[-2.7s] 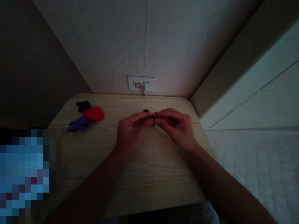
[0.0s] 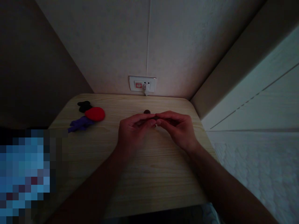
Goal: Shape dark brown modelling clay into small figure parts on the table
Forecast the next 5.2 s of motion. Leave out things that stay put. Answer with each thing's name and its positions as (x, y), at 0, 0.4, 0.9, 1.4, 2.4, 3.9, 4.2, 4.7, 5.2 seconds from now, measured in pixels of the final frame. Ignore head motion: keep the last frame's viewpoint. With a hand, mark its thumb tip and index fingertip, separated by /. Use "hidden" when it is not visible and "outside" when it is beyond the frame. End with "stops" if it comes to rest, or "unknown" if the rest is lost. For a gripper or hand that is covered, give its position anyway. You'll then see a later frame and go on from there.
left hand: (157, 120)/(155, 115) (157, 120)/(155, 115) (156, 119)/(154, 114) (155, 120)/(154, 116) (156, 118)/(154, 114) (155, 117)/(151, 110) (157, 118)/(154, 115) stops

